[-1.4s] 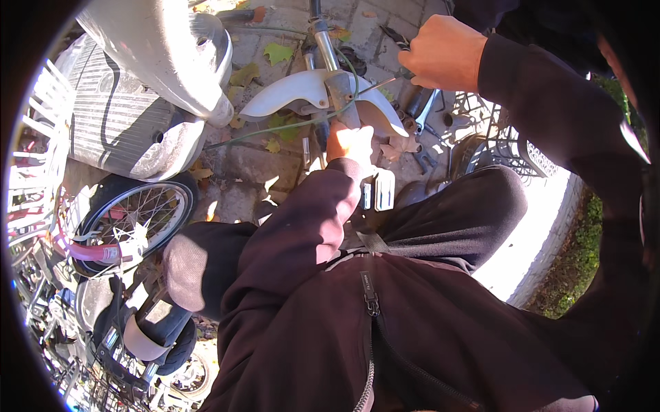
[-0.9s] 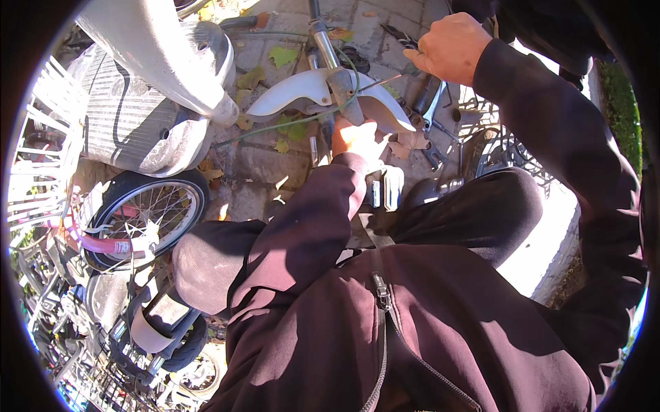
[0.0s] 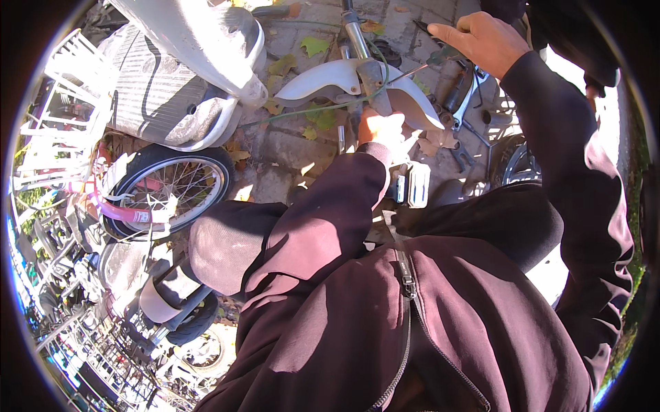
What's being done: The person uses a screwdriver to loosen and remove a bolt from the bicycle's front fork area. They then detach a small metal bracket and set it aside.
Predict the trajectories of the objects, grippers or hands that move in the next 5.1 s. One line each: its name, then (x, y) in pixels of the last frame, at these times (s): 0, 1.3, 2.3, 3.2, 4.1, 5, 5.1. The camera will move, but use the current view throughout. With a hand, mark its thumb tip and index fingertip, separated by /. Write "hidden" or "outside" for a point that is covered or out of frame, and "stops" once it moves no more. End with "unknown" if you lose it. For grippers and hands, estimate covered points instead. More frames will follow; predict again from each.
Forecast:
green-handled screwdriver: (435, 60) (434, 67) (437, 68) (444, 75) (442, 65) (444, 76) (443, 72)
left hand: (393, 112)/(393, 123) (386, 115)/(391, 119) (399, 115)/(394, 121) stops
right hand: (441, 35)/(463, 45) (435, 47)/(462, 57) (451, 77)/(463, 57) (456, 77)/(481, 83) (461, 70)/(462, 50) (448, 79)/(473, 80) (460, 78)/(475, 65)

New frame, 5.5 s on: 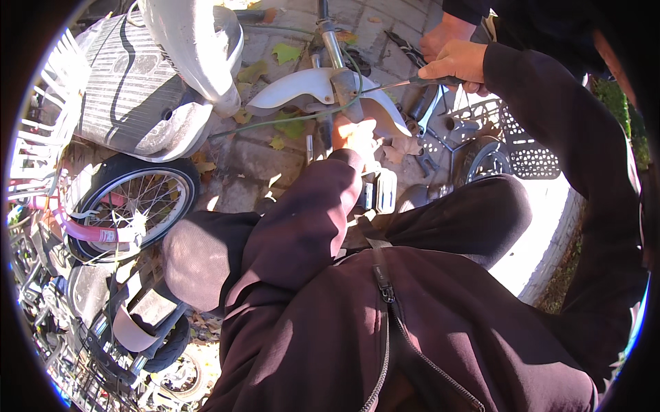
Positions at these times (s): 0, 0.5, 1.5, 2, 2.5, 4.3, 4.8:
left hand: (370, 120)/(365, 126) (375, 121)/(369, 124) (373, 121)/(364, 118) (360, 102)/(359, 98) (365, 103)/(361, 95) (370, 106)/(369, 110) (364, 108)/(363, 107)
right hand: (419, 77)/(440, 86) (417, 65)/(438, 67) (424, 80)/(446, 71) (424, 70)/(439, 79) (419, 74)/(445, 89) (429, 88)/(445, 73) (425, 84)/(443, 99)

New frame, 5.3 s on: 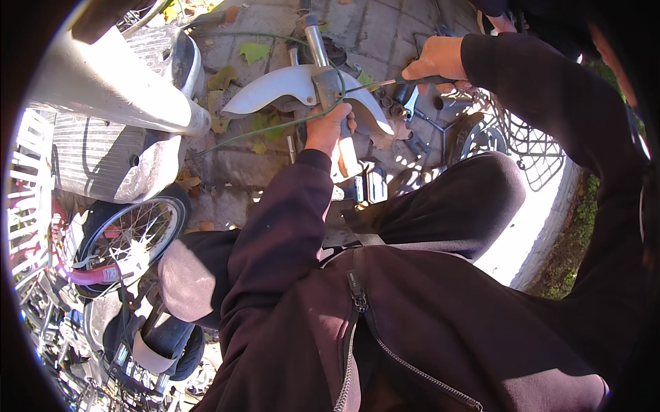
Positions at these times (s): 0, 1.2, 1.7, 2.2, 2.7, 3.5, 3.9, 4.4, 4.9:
right hand: (406, 78)/(429, 91) (409, 85)/(428, 69) (406, 80)/(429, 95) (409, 90)/(432, 77) (407, 80)/(432, 102) (403, 76)/(436, 100) (407, 88)/(433, 72) (407, 88)/(427, 104) (405, 72)/(427, 71)

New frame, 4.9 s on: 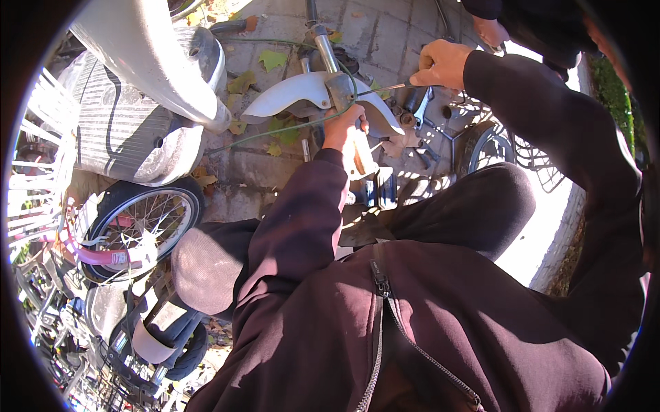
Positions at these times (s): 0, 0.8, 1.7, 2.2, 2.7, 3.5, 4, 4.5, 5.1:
green-handled screwdriver: (411, 83) (413, 79) (411, 73) (408, 69) (406, 68) (414, 71) stops
right hand: (412, 78)/(433, 76) (416, 57)/(431, 65) (430, 51)/(446, 59) (428, 48)/(443, 48) (430, 52)/(443, 45) (429, 50)/(439, 48) (437, 55)/(439, 44) stops

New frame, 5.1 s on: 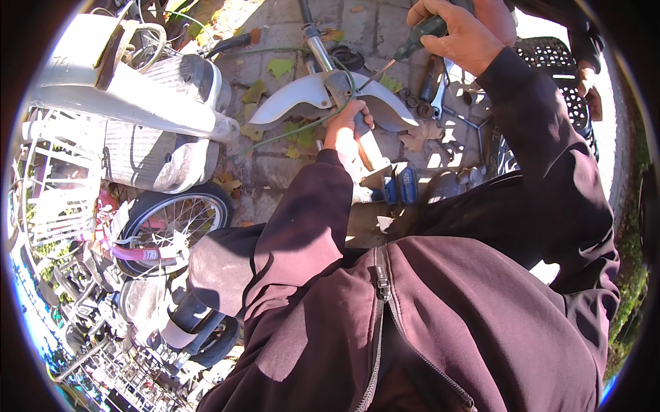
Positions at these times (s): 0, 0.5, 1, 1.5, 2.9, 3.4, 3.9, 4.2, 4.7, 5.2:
green-handled screwdriver: (402, 54) (424, 51) (403, 63) hidden hidden (426, 72) (384, 31) (349, 57) (354, 59) (357, 57)
left hand: (361, 101)/(362, 106) (363, 101)/(363, 104) (365, 101)/(364, 104) (364, 101)/(363, 101) (355, 103)/(353, 99) (333, 116)/(335, 100) (320, 105)/(327, 99) stops
right hand: (422, 37)/(420, 20) (434, 24)/(440, 16) (388, 70)/(394, 68) (357, 89)/(364, 85) (392, 75)/(398, 72) (411, 64)/(421, 68) outside (356, 3)/(364, 18) (363, 5)/(368, 21) (368, 2)/(373, 18)

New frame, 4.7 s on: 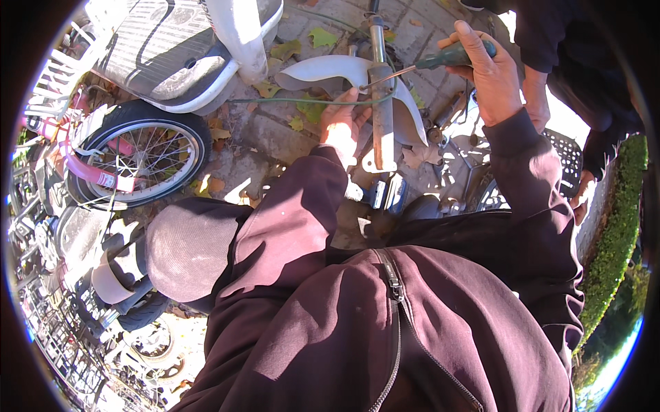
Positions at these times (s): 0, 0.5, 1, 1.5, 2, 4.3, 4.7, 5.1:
green-handled screwdriver: (424, 64) (426, 63) (425, 65) (427, 74) (427, 75) (437, 88) (432, 82) (433, 80)
left hand: (354, 91)/(355, 90) (354, 91)/(355, 90) (354, 92)/(356, 90) (381, 104)/(376, 92) (405, 120)/(399, 114) (408, 117)/(399, 115) (408, 118)/(400, 116) (409, 115)/(406, 118)
right hand: (464, 29)/(453, 41) (467, 29)/(456, 41) (464, 33)/(457, 44) (454, 51)/(473, 79) (437, 62)/(454, 91) (433, 91)/(467, 84) (437, 74)/(456, 94) (441, 76)/(464, 98)

